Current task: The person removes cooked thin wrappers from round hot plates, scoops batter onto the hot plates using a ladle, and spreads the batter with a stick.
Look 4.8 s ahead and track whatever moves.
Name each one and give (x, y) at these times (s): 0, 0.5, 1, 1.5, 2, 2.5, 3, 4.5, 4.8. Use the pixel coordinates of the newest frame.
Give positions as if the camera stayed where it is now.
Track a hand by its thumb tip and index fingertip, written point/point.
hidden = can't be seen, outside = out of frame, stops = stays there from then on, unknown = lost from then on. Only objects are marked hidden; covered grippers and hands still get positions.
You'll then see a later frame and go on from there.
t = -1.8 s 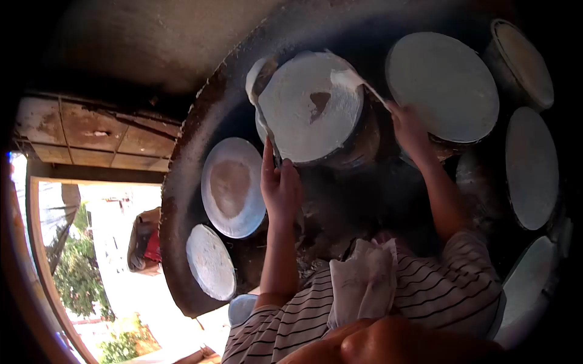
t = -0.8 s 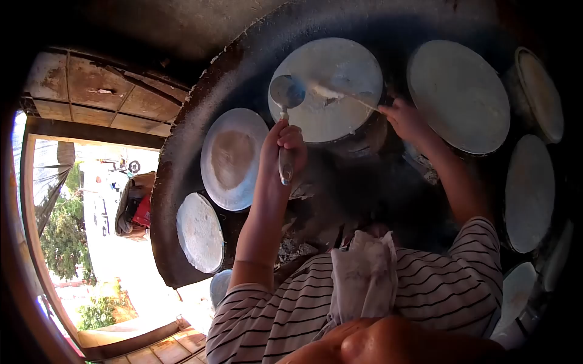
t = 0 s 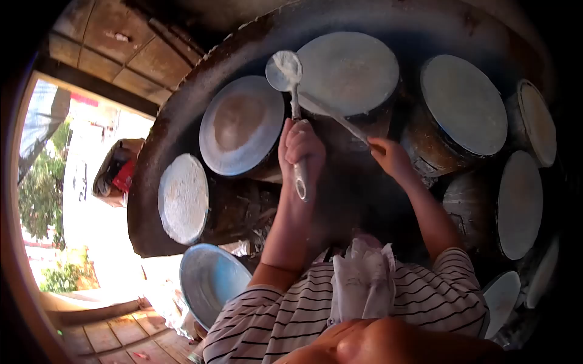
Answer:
metal ladle: (295, 114) (221, 297) (221, 264) (221, 264) (221, 264) hidden hidden hidden hidden
long flat spreading stick: (342, 121) (247, 215) (157, 173) (182, 152) (192, 143) (285, 122) (490, 349) hidden hidden
thin round wrapper with browned center: (183, 198) (183, 198) (183, 198) (192, 198) (157, 193) (232, 216) (460, 312) (513, 300) hidden
left hand: (290, 120)/(288, 139) (219, 295)/(220, 299) (162, 216)/(149, 215) (160, 204)/(156, 206) (132, 201)/(132, 204) (160, 260)/(156, 258) (499, 329)/(502, 326) unknown
right hand: (373, 151)/(371, 137) (285, 235)/(280, 225) (187, 185)/(184, 178) (198, 164)/(198, 159) (208, 159)/(210, 151) (266, 177)/(264, 163) (461, 359)/(460, 361) unknown

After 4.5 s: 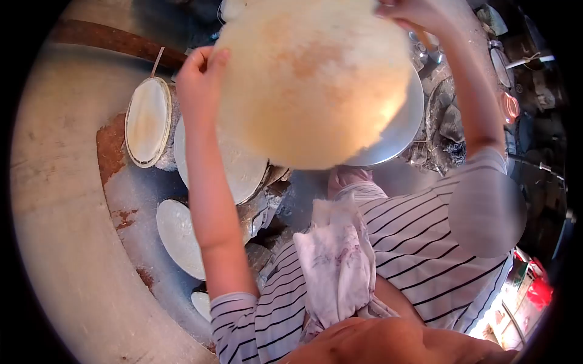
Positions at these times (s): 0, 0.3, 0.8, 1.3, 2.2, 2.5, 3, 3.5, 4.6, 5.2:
metal ladle: hidden hidden hidden hidden (392, 336) (423, 339) (417, 336) (403, 332) outside outside
long flat spreading stick: hidden outside outside (380, 131) outside (384, 347) (394, 334) (398, 333) outside (309, 363)
thin round wrapper with browned center: (312, 77) outside outside hidden hidden hidden hidden hidden hidden hidden
left hand: (228, 51)/(222, 57) outside (222, 52)/(221, 41) (197, 342)/(175, 310) (385, 335)/(395, 329) (421, 333)/(421, 334) (415, 329)/(414, 327) (401, 325)/(399, 324) outside outside
right hand: (377, 16)/(388, 13) outside outside (241, 98)/(232, 99) (360, 360)/(360, 362) (376, 346)/(377, 345) (389, 334)/(388, 332) (397, 330)/(394, 330) outside (316, 352)/(307, 356)

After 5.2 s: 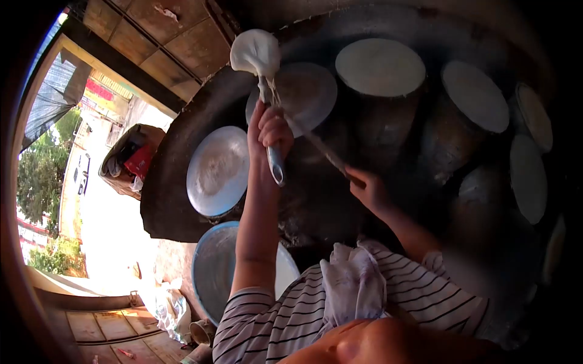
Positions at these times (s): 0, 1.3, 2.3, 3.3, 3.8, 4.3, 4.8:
metal ladle: (267, 102) (262, 91) (255, 116) (268, 124) (295, 124) (264, 125) (217, 172)
long flat spreading stick: (319, 146) (326, 82) (284, 85) (288, 91) (287, 91) (334, 94) (300, 155)
left hand: (263, 96)/(259, 110) (264, 95)/(262, 86) (259, 123)/(254, 117) (290, 123)/(270, 128) (313, 133)/(295, 131) (276, 135)/(261, 126) (222, 184)/(225, 182)
right hand: (349, 172)/(348, 155) (336, 105)/(332, 96) (311, 93)/(303, 90) (318, 78)/(310, 79) (314, 77)/(303, 79) (364, 101)/(359, 96) (302, 167)/(304, 159)

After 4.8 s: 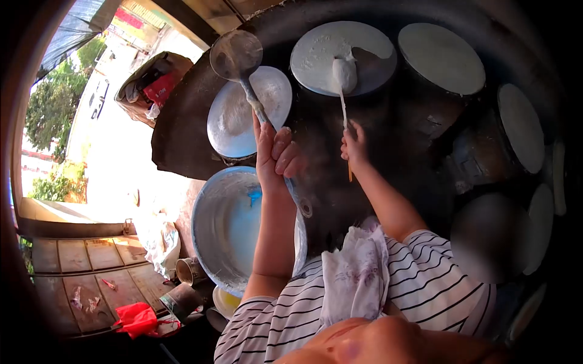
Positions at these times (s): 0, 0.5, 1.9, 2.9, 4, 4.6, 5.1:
metal ladle: (260, 114) (258, 124) (346, 59) (231, 144) (250, 90) (223, 117) (194, 136)
long flat spreading stick: (344, 116) (378, 115) (394, 83) (386, 137) (280, 86) (274, 80) (240, 98)
left hand: (261, 129)/(267, 127) (271, 142)/(260, 122) (347, 55)/(346, 60) (222, 136)/(218, 152) (253, 88)/(249, 81) (228, 116)/(222, 107) (191, 140)/(192, 153)
right hand: (344, 130)/(347, 123) (385, 133)/(384, 124) (407, 109)/(404, 104) (405, 146)/(405, 145) (295, 115)/(291, 103) (295, 100)/(290, 96) (259, 107)/(254, 104)

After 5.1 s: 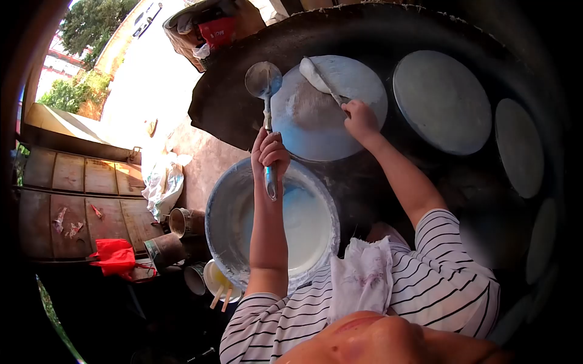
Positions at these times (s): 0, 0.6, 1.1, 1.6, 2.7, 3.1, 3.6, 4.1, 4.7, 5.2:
metal ladle: (268, 123) (289, 129) (292, 132) (286, 140) (202, 221) (224, 235) (265, 197) (344, 135) (342, 118) (358, 157)
long flat spreading stick: (332, 92) (329, 95) (337, 77) (321, 103) (286, 159) (341, 160) (369, 145) (381, 126) (391, 134) (377, 138)
left hand: (261, 126)/(259, 145) (288, 134)/(285, 120) (310, 134)/(283, 127) (299, 142)/(278, 135) (213, 241)/(192, 209) (244, 244)/(216, 212) (286, 219)/(261, 187) (354, 152)/(340, 124) (341, 107)/(337, 120) (355, 150)/(345, 173)
right hand: (350, 114)/(344, 107) (366, 105)/(357, 101) (368, 83)/(359, 81) (363, 95)/(351, 95) (286, 172)/(288, 169) (337, 174)/(341, 164) (375, 159)/(373, 150) (399, 152)/(399, 139) (410, 160)/(408, 152) (391, 174)/(393, 162)

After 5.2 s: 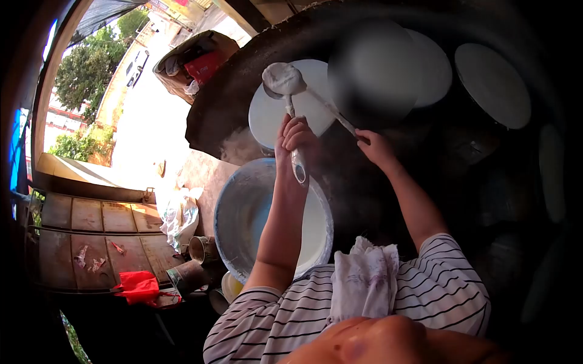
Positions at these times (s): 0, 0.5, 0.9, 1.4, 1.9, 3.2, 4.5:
metal ladle: (291, 116) hidden outside outside (493, 360) (469, 360) outside
long flat spreading stick: (335, 114) (452, 321) outside outside outside outside outside
right hand: (358, 142)/(357, 131) (430, 337)/(443, 327) outside outside outside outside outside

